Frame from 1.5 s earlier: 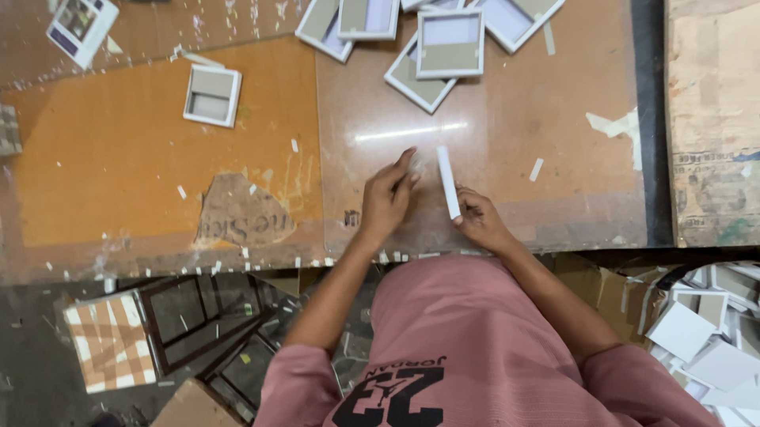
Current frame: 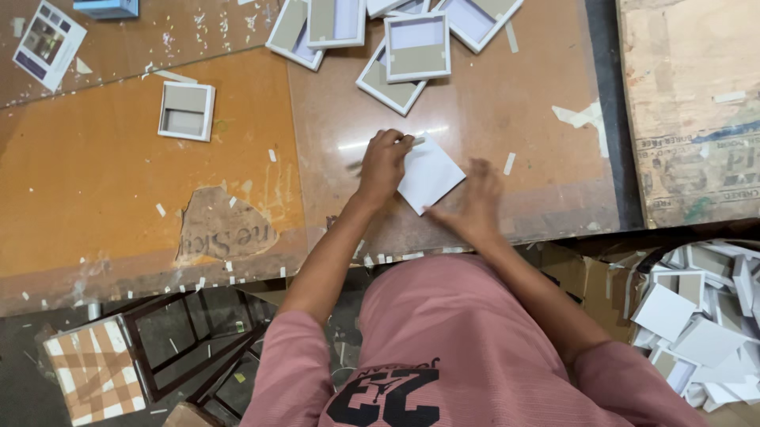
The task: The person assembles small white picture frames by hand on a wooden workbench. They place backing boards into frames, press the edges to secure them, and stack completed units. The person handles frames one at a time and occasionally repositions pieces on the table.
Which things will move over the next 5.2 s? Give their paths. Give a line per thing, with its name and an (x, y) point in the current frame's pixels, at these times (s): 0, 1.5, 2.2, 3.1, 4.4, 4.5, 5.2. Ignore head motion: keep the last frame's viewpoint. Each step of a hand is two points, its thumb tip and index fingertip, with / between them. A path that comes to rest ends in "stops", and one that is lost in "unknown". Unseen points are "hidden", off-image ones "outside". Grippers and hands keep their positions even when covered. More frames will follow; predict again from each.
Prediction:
small white square frame: (427, 174) (436, 180) (417, 181) (432, 189) (759, 336) (752, 325) (752, 325)
small white square frame: (417, 47) (417, 47) (417, 47) (417, 47) (417, 47) (417, 47) (432, 105)
flat wooden stick: (382, 155) (404, 164) (411, 209) (409, 173) (379, 228) (371, 194) (380, 136)
left hand: (405, 148)/(414, 140) (422, 153)/(429, 138) (432, 223)/(439, 224) (427, 163)/(434, 151) (382, 215)/(381, 209) (376, 178)/(375, 178) (395, 121)/(392, 127)
right hand: (430, 211)/(474, 162) (426, 217)/(473, 160) (426, 217)/(451, 178) (425, 223)/(453, 172) (685, 270)/(755, 294) (605, 211)/(631, 199) (450, 141)/(467, 121)

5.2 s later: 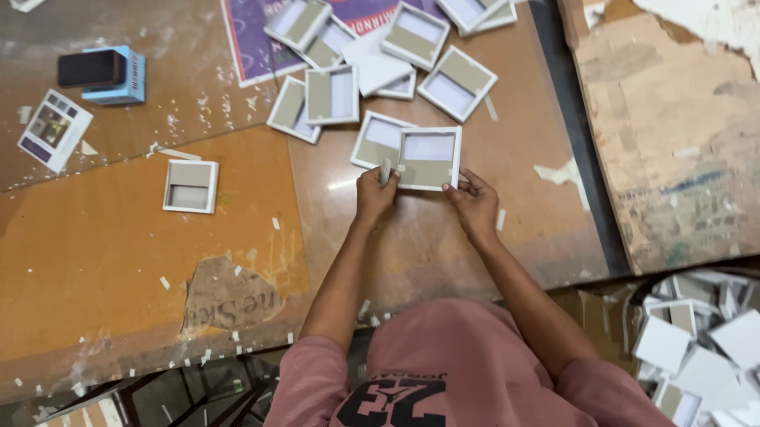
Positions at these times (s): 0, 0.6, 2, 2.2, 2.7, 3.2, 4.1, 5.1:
small white square frame: (429, 159) (437, 204) (431, 248) (433, 249) (434, 243) (432, 242) (415, 246) (415, 247)
flat wooden stick: (384, 187) (385, 239) (360, 257) stops
left hand: (396, 173)/(393, 179) (401, 217)/(404, 217) (412, 236)/(415, 226) (416, 243)/(416, 230) (430, 238)/(413, 224) (429, 236)/(413, 223) (421, 238)/(403, 213) (425, 239)/(407, 215)
right hand: (447, 188)/(460, 170) (461, 228)/(465, 218) (441, 226)/(434, 221) (432, 237)/(424, 226) (443, 224)/(441, 215) (445, 226)/(442, 212) (444, 225)/(445, 226) (427, 209)/(426, 210)

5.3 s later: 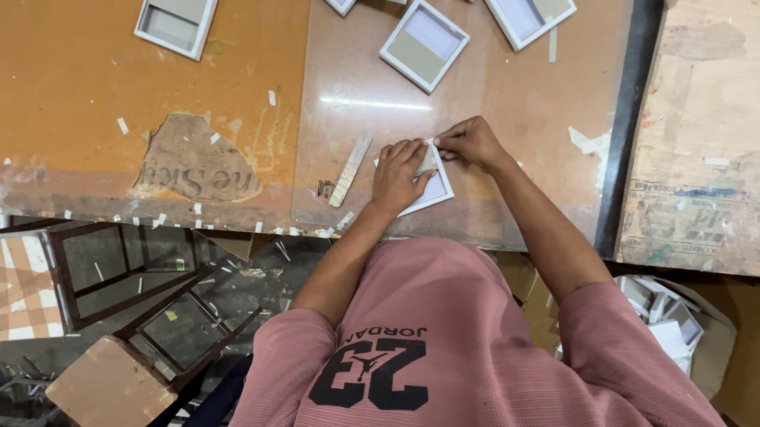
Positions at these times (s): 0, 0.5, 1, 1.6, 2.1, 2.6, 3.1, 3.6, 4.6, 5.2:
small white square frame: (417, 178) (416, 175) (415, 178) (423, 193) (421, 191) (446, 201) (445, 203) (446, 203) (461, 188) (469, 170)
flat wooden stick: (350, 170) (350, 170) (350, 170) (350, 170) (350, 170) (350, 170) (350, 170) (350, 170) (351, 167) (403, 143)
left hand: (433, 174)/(426, 144) (432, 173)/(426, 144) (433, 174)/(426, 144) (448, 172)/(447, 163) (445, 174)/(444, 165) (446, 167)/(462, 148) (467, 188)/(476, 180) (463, 187)/(474, 180) (386, 155)/(368, 132) (434, 150)/(442, 136)
right hand: (438, 140)/(438, 141) (439, 162)/(446, 166) (452, 200)/(454, 202) (460, 164)/(460, 164) (441, 215)/(445, 219) (490, 191)/(485, 191) (479, 190)/(478, 191) (467, 206)/(466, 210) (458, 201)/(477, 167) (452, 206)/(450, 183)

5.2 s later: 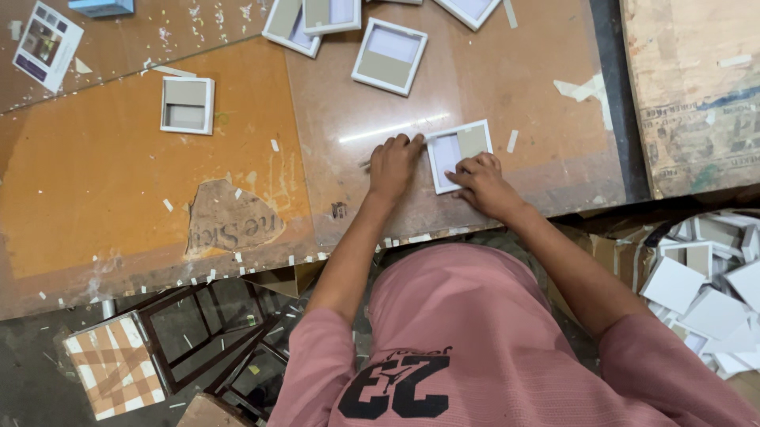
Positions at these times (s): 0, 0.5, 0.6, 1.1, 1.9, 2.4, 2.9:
small white square frame: (461, 157) (450, 162) (448, 164) (450, 157) (438, 161) stops
flat wooden stick: (393, 153) (396, 181) (389, 170) (392, 185) (393, 143) (397, 213) (386, 143)
left hand: (415, 151)/(419, 135) (407, 174)/(411, 161) (409, 164)/(410, 152) (412, 180)/(420, 169) (405, 141)/(416, 129) (408, 215)/(419, 206) (402, 142)/(409, 129)
right hand: (456, 196)/(446, 175) (465, 195)/(449, 190) (476, 196)/(457, 188) (457, 191)/(456, 181) (442, 198)/(442, 162) (455, 201)/(444, 172) (450, 198)/(434, 152)

